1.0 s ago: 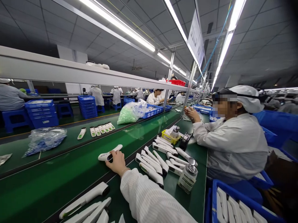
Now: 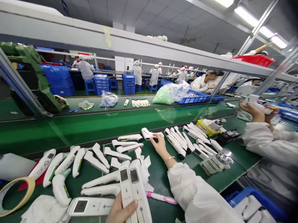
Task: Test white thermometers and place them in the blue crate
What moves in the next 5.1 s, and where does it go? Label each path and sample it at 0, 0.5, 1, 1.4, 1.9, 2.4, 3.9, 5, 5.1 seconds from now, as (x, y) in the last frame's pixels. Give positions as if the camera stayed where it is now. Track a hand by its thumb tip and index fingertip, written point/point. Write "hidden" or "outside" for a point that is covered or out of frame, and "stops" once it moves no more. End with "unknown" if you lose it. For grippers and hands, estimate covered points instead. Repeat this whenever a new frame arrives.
white thermometer with grey display: hidden (128, 192) (132, 192) (134, 192) (134, 192) (134, 193) (134, 193) (124, 192) (119, 190)
white thermometer with grey display: hidden (140, 191) (144, 193) (145, 191) (145, 191) (145, 190) (146, 190) (158, 189) (157, 189)
right hand: (151, 138)/(152, 135) outside/(162, 203) (164, 212)/(158, 198) (142, 214)/(141, 189) (144, 212)/(141, 188) (144, 211)/(141, 188) (145, 211)/(143, 188) (157, 202)/(155, 190) (157, 203)/(155, 189)

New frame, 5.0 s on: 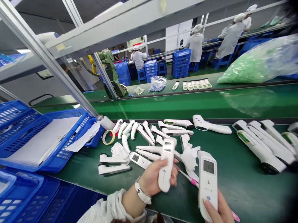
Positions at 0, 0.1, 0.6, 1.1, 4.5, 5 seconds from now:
white thermometer with grey display: (166, 164) (163, 160) (187, 169) (206, 174) hidden hidden
white thermometer with grey display: (208, 186) (206, 184) (217, 190) (228, 184) hidden hidden
white thermometer with grey display: (258, 151) (258, 151) (258, 151) (258, 151) (247, 159) (250, 185)
left hand: (166, 157)/(178, 163) (158, 151)/(174, 158) (180, 159)/(199, 165) (195, 162)/(211, 163) unknown
right hand: (204, 196)/(202, 183) (203, 196)/(202, 183) (213, 206)/(214, 185) (223, 199)/(222, 175) (257, 185)/(251, 169) (278, 191)/(258, 178)

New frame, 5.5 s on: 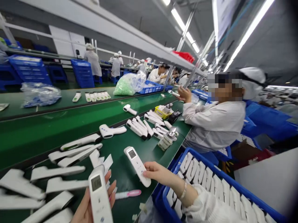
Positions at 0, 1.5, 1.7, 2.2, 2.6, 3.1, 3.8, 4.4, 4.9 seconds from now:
white thermometer with grey display: (100, 197) (102, 202) (97, 205) (100, 200) (94, 201) (83, 209) (83, 201) (93, 210) (99, 205)
white thermometer with grey display: (137, 166) (116, 190) (114, 193) (115, 189) (109, 190) (93, 196) (96, 191) (102, 199) (110, 197)
white thermometer gun with blue buttons: (130, 110) (130, 110) (130, 110) (130, 110) (130, 110) (130, 110) (78, 116) (107, 134) (107, 134)
left hand: (88, 186)/(101, 173) (93, 186)/(111, 176) (110, 196)/(107, 184) (91, 190)/(103, 178) (96, 192)/(101, 185) (95, 191)/(95, 183) (99, 185)/(101, 184) (85, 194)/(102, 181) (97, 195)/(106, 179)
right hand: (141, 174)/(139, 174) (119, 220)/(114, 190) outside/(114, 190) (121, 215)/(119, 184) outside/(115, 194) (110, 196)/(101, 181) (87, 126)/(90, 123) (117, 171)/(111, 160) (117, 218)/(115, 178)

